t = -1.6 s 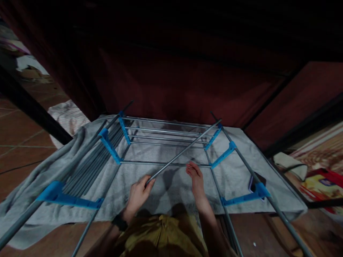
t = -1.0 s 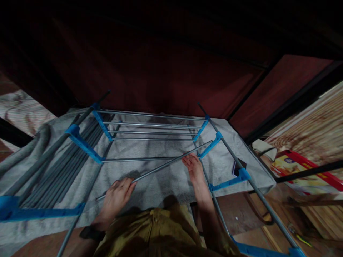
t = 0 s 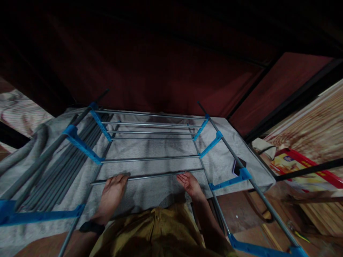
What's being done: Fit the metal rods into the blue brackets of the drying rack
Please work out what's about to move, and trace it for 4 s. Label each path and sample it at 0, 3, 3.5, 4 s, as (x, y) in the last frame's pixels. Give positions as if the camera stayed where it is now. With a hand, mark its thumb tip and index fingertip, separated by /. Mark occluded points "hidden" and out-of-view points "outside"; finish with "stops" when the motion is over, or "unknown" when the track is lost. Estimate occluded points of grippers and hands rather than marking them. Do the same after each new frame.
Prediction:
silver metal rod: hidden hidden (164, 113) (140, 147)
right hand: (184, 172)/(185, 174) (180, 177)/(177, 175) (181, 176)/(179, 174) (190, 174)/(182, 169)

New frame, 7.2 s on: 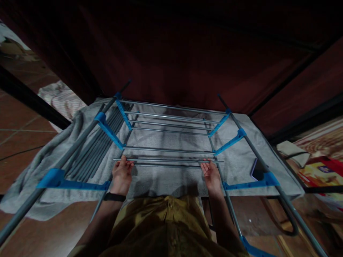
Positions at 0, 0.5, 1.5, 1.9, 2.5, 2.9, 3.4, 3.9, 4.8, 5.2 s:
silver metal rod: (168, 161) (174, 162) (177, 162) (177, 163) (178, 161) (178, 163) (178, 166) (177, 159) stops
left hand: (125, 157)/(124, 161) (136, 157)/(135, 160) (144, 155)/(139, 162) (139, 156)/(137, 158) (135, 154)/(128, 155) (136, 158)/(127, 158) (135, 165)/(125, 164) (136, 159)/(127, 157) (137, 158)/(134, 158) (143, 159)/(142, 158)

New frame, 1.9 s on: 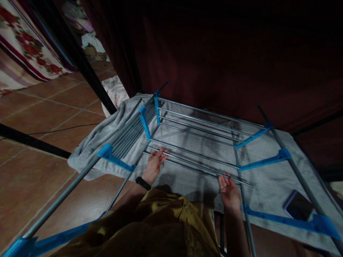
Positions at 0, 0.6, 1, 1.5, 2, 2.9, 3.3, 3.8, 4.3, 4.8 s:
left hand: (164, 149)/(161, 151) (160, 147)/(154, 145) (160, 150)/(153, 148) (158, 157)/(150, 153) (160, 151)/(153, 147) (160, 151)/(158, 150) (165, 153)/(165, 152) stops

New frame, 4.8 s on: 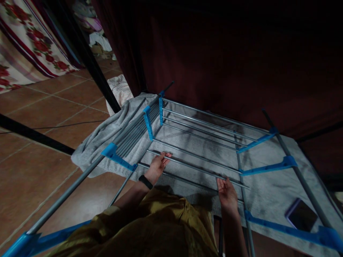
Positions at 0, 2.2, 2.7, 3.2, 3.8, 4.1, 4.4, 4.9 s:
silver metal rod: (196, 168) (185, 164) (184, 164) (183, 158) (179, 157) (181, 158) (186, 160) (192, 162)
left hand: (165, 154)/(165, 154) (176, 161)/(174, 160) (176, 160)/(174, 159) (174, 157)/(173, 154) (174, 156)/(174, 154) (180, 157)/(180, 156) (179, 155)/(177, 154) (165, 146)/(165, 148)

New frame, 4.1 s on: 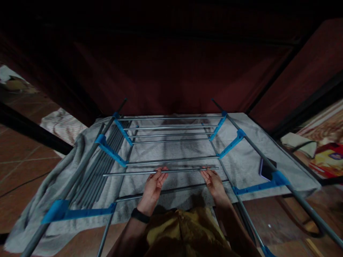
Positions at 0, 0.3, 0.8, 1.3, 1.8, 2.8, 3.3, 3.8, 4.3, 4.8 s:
silver metal rod: (162, 171) (168, 171) (175, 170) (177, 170) (176, 167) (149, 154) (123, 137) (175, 75) (191, 157) (179, 169)
left hand: (161, 171)/(160, 169) (158, 169)/(156, 169) (141, 168)/(142, 169) (132, 166)/(131, 166) (149, 161)/(148, 163) (175, 161)/(169, 156) (178, 165)/(173, 156) (168, 160)/(165, 150) (158, 170)/(164, 164) (155, 177)/(164, 170)
right hand: (207, 168)/(210, 171) (210, 171)/(212, 170) (215, 169)/(215, 169) (218, 170)/(218, 170) (218, 172)/(218, 171) (200, 169)/(204, 169) (185, 171)/(186, 171) (195, 169)/(194, 167) (201, 162)/(201, 159) (204, 166)/(204, 164)

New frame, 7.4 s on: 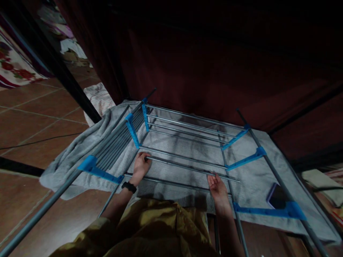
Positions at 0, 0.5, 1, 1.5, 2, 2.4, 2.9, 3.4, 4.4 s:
silver metal rod: (186, 167) (184, 166) (182, 166) (182, 166) (181, 166) (177, 164) (177, 164) (177, 164) (184, 167)
right hand: (215, 174)/(216, 176) (214, 173)/(215, 175) (219, 175)/(219, 175) (222, 177)/(222, 178) (222, 175)/(221, 177) (223, 174)/(222, 175) (224, 174)/(223, 175) (226, 173)/(225, 174) (227, 178)/(226, 179)

